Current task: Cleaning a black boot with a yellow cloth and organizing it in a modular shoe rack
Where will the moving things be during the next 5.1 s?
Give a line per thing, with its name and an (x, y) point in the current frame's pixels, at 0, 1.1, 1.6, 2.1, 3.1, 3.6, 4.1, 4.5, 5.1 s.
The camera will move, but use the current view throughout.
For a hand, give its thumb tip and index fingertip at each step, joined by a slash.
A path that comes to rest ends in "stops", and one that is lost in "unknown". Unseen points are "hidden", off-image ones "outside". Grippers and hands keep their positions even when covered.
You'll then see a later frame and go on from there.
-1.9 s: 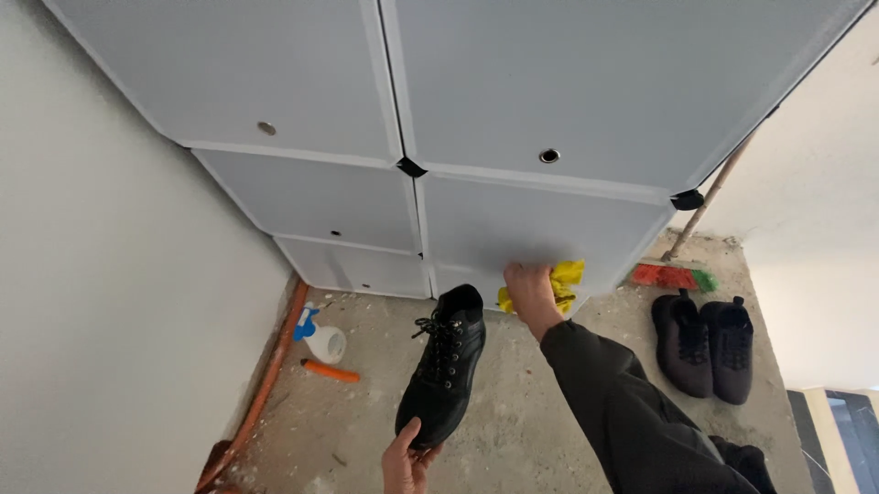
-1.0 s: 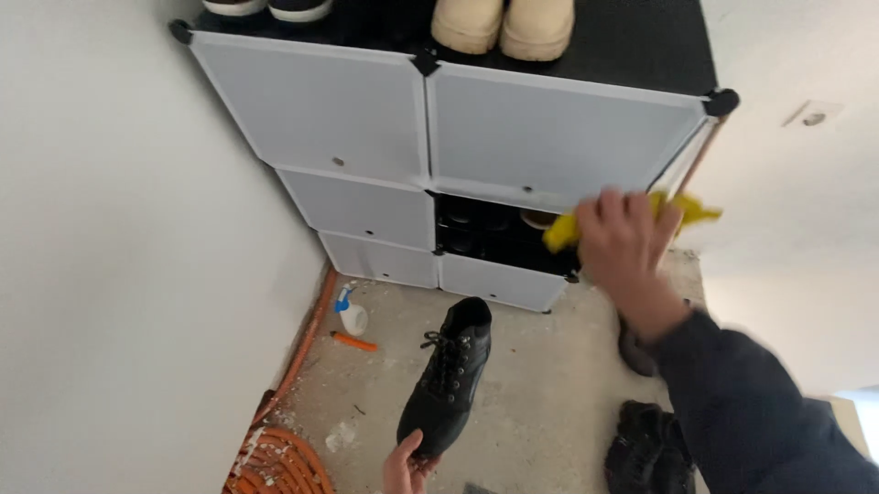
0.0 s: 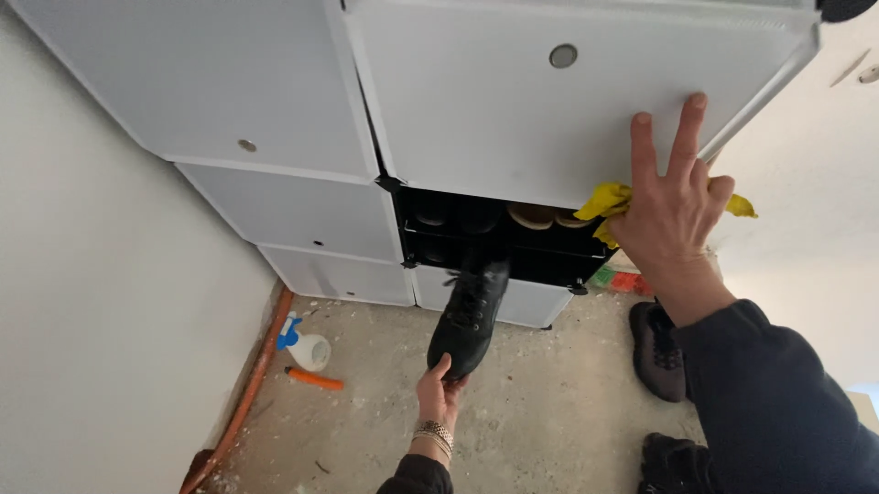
black lace-up boot: (468, 316) (473, 294) (476, 287) (476, 260) hidden hidden hidden hidden hidden
yellow cloth: (618, 206) (593, 217) (575, 236) (566, 249) (528, 358) (637, 461) (754, 493) (738, 485) (687, 395)
white shoe rack door: (563, 99) (534, 148) (529, 157) (528, 176) (513, 272) (575, 301) (545, 281) (521, 274) (524, 276)
left hand: (448, 357)/(445, 354) (468, 334)/(471, 349) (476, 312)/(473, 317) (480, 275)/(469, 274) (511, 315)/(514, 311) (541, 386)/(560, 375) (534, 371)/(550, 374) (546, 353)/(552, 361) (539, 310)/(542, 313)
right hand: (637, 212)/(644, 117) (609, 217)/(625, 139) (601, 214)/(587, 172) (593, 231)/(574, 186) (562, 353)/(574, 311) (659, 463)/(663, 402) (775, 488)/(773, 425) (740, 453)/(735, 419) (692, 368)/(682, 340)

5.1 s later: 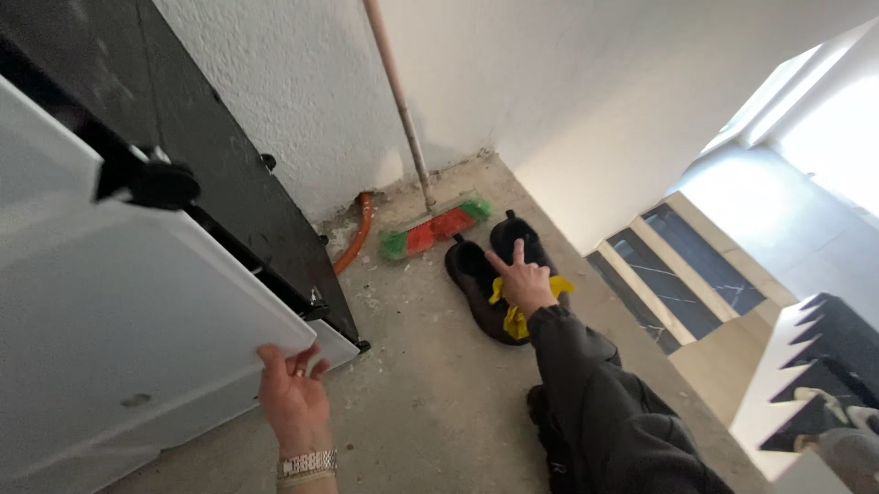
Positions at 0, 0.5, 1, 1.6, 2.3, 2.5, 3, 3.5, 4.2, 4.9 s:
yellow cloth: (522, 306) (527, 306) (506, 363) (403, 407) (346, 442) (280, 452) hidden hidden hidden hidden
white shoe rack door: (130, 343) (114, 324) outside stops
dark purple sneaker: (522, 250) (514, 275) (443, 327) (318, 407) outside outside hidden hidden hidden hidden
dark purple sneaker: (481, 288) (473, 306) (427, 407) (358, 475) outside outside outside stops
left hand: (266, 346)/(290, 339) (267, 339)/(281, 325) (328, 373)/(317, 366) outside/(319, 472) outside outside unknown
right hand: (510, 275)/(487, 252) (497, 301)/(488, 294) (454, 394)/(449, 382) (350, 467)/(347, 460) outside outside unknown

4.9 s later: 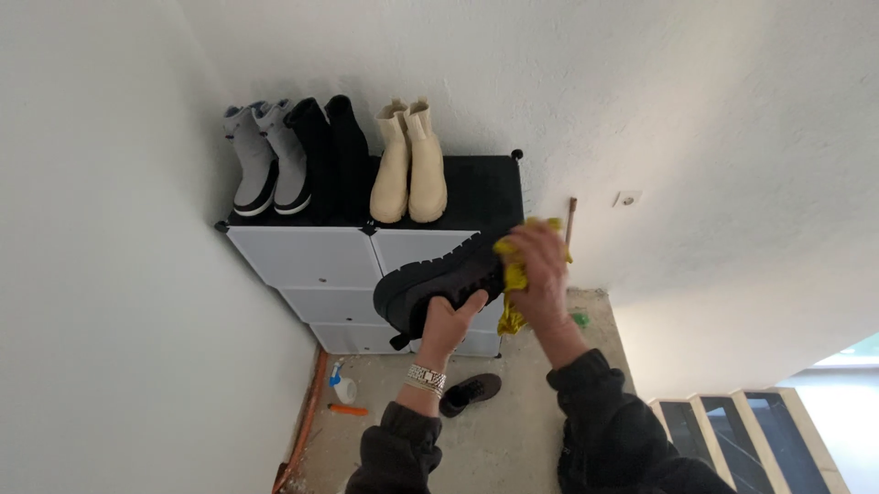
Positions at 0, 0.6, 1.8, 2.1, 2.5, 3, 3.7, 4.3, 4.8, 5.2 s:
yellow cloth: (516, 274) (516, 254) (426, 247) (470, 266) (457, 260) (465, 256) (483, 250) (503, 256) (493, 232) (479, 257)
dark purple sneaker: (450, 280) (452, 264) (451, 283) (459, 279) (462, 265) (432, 253) (424, 252) (436, 262) (449, 267) (454, 255)
left hand: (488, 292)/(475, 311) (481, 291)/(477, 306) (490, 314)/(474, 329) (478, 304)/(461, 317) (480, 304)/(465, 318) (453, 293)/(442, 305) (434, 277)/(425, 301) (440, 270)/(412, 256) (441, 282)/(425, 281) (446, 270)/(425, 275)
right hand: (499, 260)/(498, 238) (492, 256)/(488, 243) (406, 264)/(390, 267) (449, 255)/(443, 237) (457, 253)/(437, 242) (471, 267)/(453, 241) (477, 246)/(473, 234) (489, 225)/(507, 211) (481, 209)/(486, 198) (474, 255)/(476, 236)

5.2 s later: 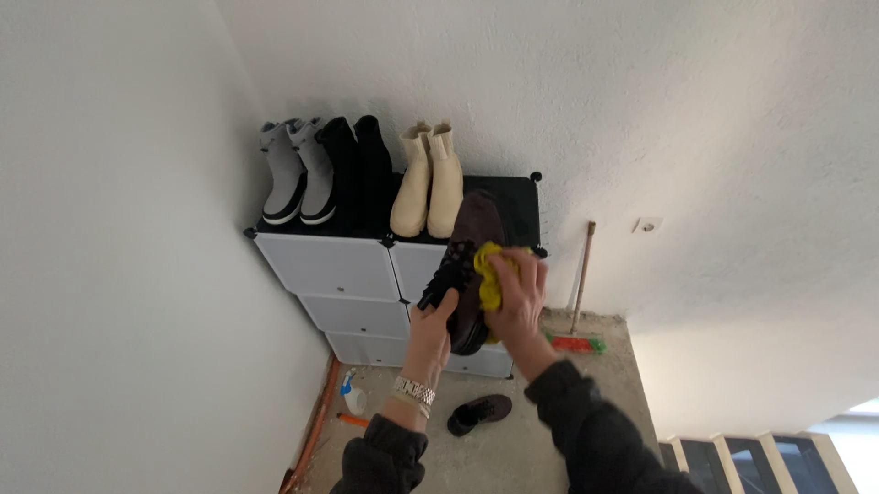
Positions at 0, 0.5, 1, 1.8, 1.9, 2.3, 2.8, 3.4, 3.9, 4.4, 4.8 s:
yellow cloth: (490, 274) (482, 241) (469, 243) (478, 247) (470, 229) (474, 306) (439, 225) (458, 227) (455, 236) (451, 260) (502, 209)
dark purple sneaker: (467, 272) (470, 274) (445, 243) (434, 244) (439, 243) (424, 234) (447, 240) (453, 234) (446, 240) (452, 254) (442, 260)
left hand: (458, 285)/(438, 289) (450, 271)/(438, 272) (433, 260)/(452, 254) (436, 251)/(459, 248) (435, 257)/(461, 255) (405, 243)/(441, 236) (440, 245)/(475, 247) (453, 252)/(450, 254) (461, 277)/(442, 311) (467, 289)/(456, 307) (492, 296)/(473, 265)
right hand: (485, 272)/(488, 254) (479, 225)/(476, 210) (472, 243)/(469, 220) (480, 239)/(474, 221) (474, 228)/(466, 211) (487, 301)/(480, 274) (446, 218)/(434, 200) (464, 219)/(455, 205) (469, 217)/(460, 212) (450, 232)/(439, 230) (523, 171)/(523, 146)

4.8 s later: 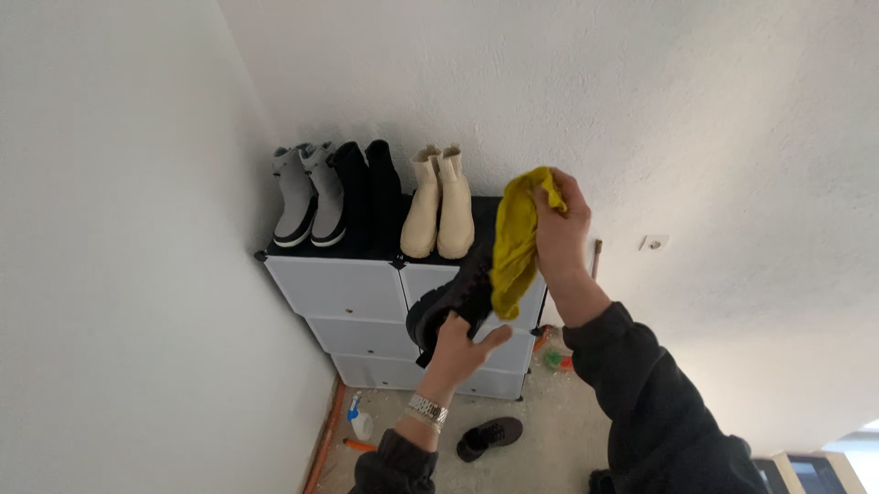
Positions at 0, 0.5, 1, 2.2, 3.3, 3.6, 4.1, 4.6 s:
yellow cloth: (519, 236) (481, 261) (461, 281) (481, 297) (456, 289) (488, 308) (457, 288) (475, 283)
dark purple sneaker: (460, 288) (453, 273) (453, 269) (448, 243) (424, 248) (444, 255) (421, 252) (443, 268)
left hand: (512, 324)/(491, 293) (484, 303)/(472, 324) (484, 307)/(470, 328) (448, 263)/(449, 257) (426, 255)/(438, 257) (424, 250)/(435, 245) (445, 270)/(443, 279) (433, 270)/(431, 286)
right hand: (539, 198)/(540, 175) (483, 287)/(484, 247) (473, 283)/(463, 274) (481, 306)/(485, 293) (451, 304)/(453, 291) (478, 310)/(489, 299) (455, 296)/(463, 286) (473, 289)/(480, 281)

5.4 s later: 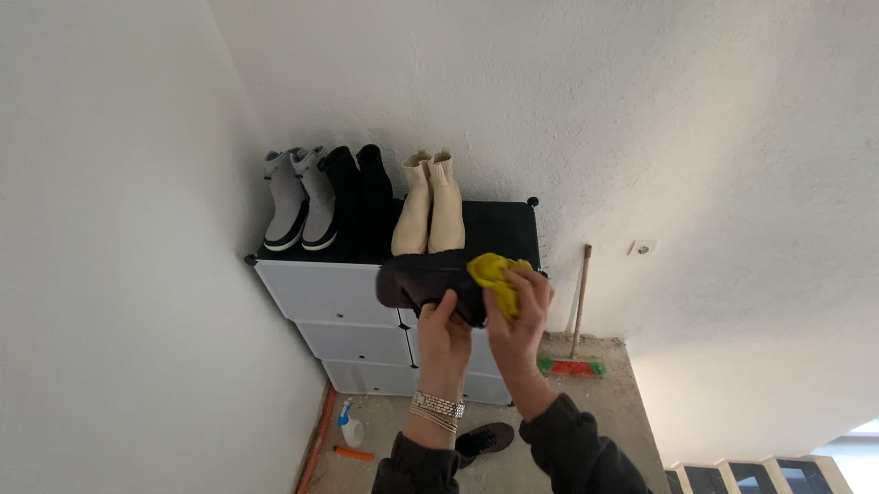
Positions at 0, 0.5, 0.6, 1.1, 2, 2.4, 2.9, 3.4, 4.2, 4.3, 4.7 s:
yellow cloth: (496, 280) (530, 315) (526, 323) (535, 342) (476, 417) (500, 384) (494, 389) (489, 416) (525, 354) (524, 349) (526, 344)
white shoe rack door: (478, 349) (478, 349) (478, 349) (478, 349) (478, 349) (471, 349) (473, 359) (462, 384) (466, 320) (469, 316) (464, 307)
dark purple sneaker: (439, 283) (472, 310) (472, 319) (470, 362) (422, 443) (423, 437) (425, 452) (420, 479) (438, 419) (453, 424) (479, 398)
left hand: (456, 291)/(447, 305) (481, 308)/(476, 330) (483, 309)/(478, 329) (480, 370)/(484, 363) (410, 465)/(414, 473) (413, 463)/(416, 465) (414, 473)/(414, 480) outside (434, 459)/(430, 455) (448, 459)/(445, 460) (479, 425)/(476, 423)
right hand: (488, 287)/(501, 277) (488, 343)/(541, 300) (488, 350)/(540, 305) (508, 355)/(532, 341) (470, 414)/(475, 393) (470, 389)/(465, 368) (464, 390)/(466, 382) (466, 429)/(458, 413) (529, 351)/(522, 333) (529, 346)/(523, 332) (531, 342)/(527, 331)

